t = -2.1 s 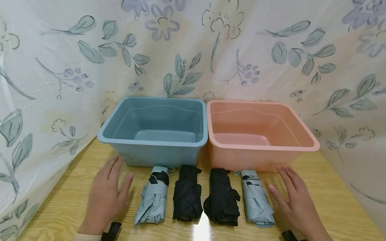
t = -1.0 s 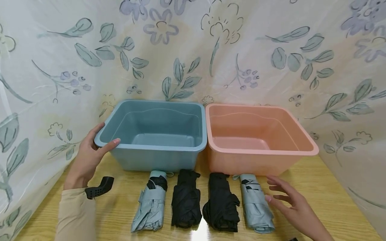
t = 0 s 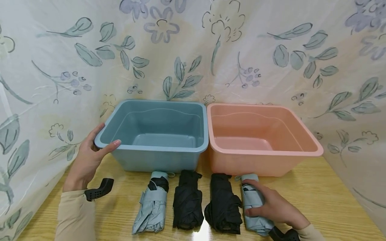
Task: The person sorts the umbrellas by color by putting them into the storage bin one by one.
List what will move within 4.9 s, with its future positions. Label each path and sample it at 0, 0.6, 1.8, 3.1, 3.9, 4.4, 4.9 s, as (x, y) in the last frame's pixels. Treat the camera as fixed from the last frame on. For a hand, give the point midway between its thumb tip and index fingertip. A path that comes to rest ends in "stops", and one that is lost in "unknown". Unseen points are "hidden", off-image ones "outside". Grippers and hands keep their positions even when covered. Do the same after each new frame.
light blue folded umbrella: (256, 205) (269, 200) (199, 134) (137, 119) (132, 129) (132, 133) (133, 137)
right hand: (245, 196) (259, 189) (192, 123) (133, 109) (127, 122) (125, 127) (126, 131)

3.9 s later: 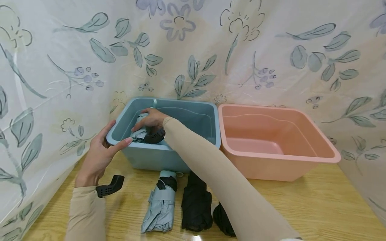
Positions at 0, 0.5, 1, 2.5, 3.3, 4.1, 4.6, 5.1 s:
light blue folded umbrella: (142, 127) (141, 131) (142, 135) (143, 139) (150, 139) stops
right hand: (137, 121) (135, 126) (136, 129) (138, 134) (138, 127) (157, 113) (202, 139) (238, 173)

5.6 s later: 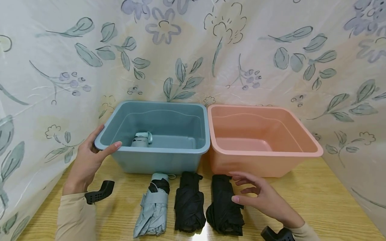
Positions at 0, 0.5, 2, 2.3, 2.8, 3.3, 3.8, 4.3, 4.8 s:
black folded umbrella: (225, 206) (225, 206) (225, 209) (226, 209) (228, 206) (235, 203) (250, 182) (256, 135) (243, 122)
right hand: (234, 184) (231, 187) (216, 208) (215, 206) (219, 202) (228, 201) (244, 175) (250, 127) (236, 113)

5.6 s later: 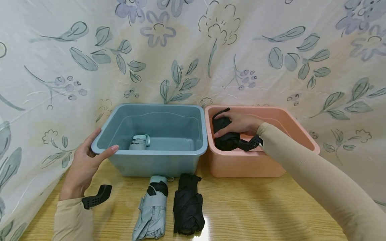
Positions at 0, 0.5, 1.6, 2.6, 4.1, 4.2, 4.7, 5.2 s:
black folded umbrella: (226, 133) (223, 135) (221, 138) (216, 141) stops
right hand: (215, 128) (214, 129) (214, 137) (215, 139) (231, 127) (233, 130) (225, 167) (200, 192)

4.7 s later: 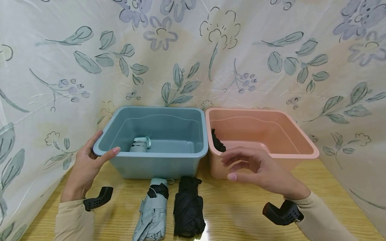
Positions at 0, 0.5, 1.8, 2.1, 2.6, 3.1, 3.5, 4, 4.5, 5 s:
black folded umbrella: (189, 207) (189, 207) (188, 209) (188, 210) (187, 209) (186, 208) (187, 203) (192, 200) (215, 181) (240, 150)
right hand: (227, 167) (202, 193) (177, 203) (177, 204) (175, 204) (174, 199) (175, 196) (181, 195) (206, 174) (232, 141)

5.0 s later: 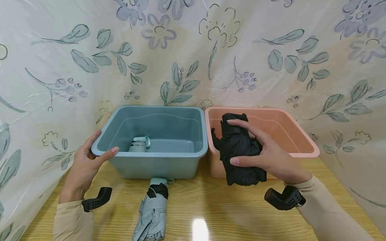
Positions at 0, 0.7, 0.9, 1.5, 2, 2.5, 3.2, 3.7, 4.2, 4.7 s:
black folded umbrella: (241, 150) (245, 128) (241, 131) (236, 133) (232, 138) (231, 140) (228, 142) stops
right hand: (232, 140) (235, 118) (232, 121) (226, 128) (224, 137) (225, 141) (229, 136) (228, 130) (234, 123) (228, 135)

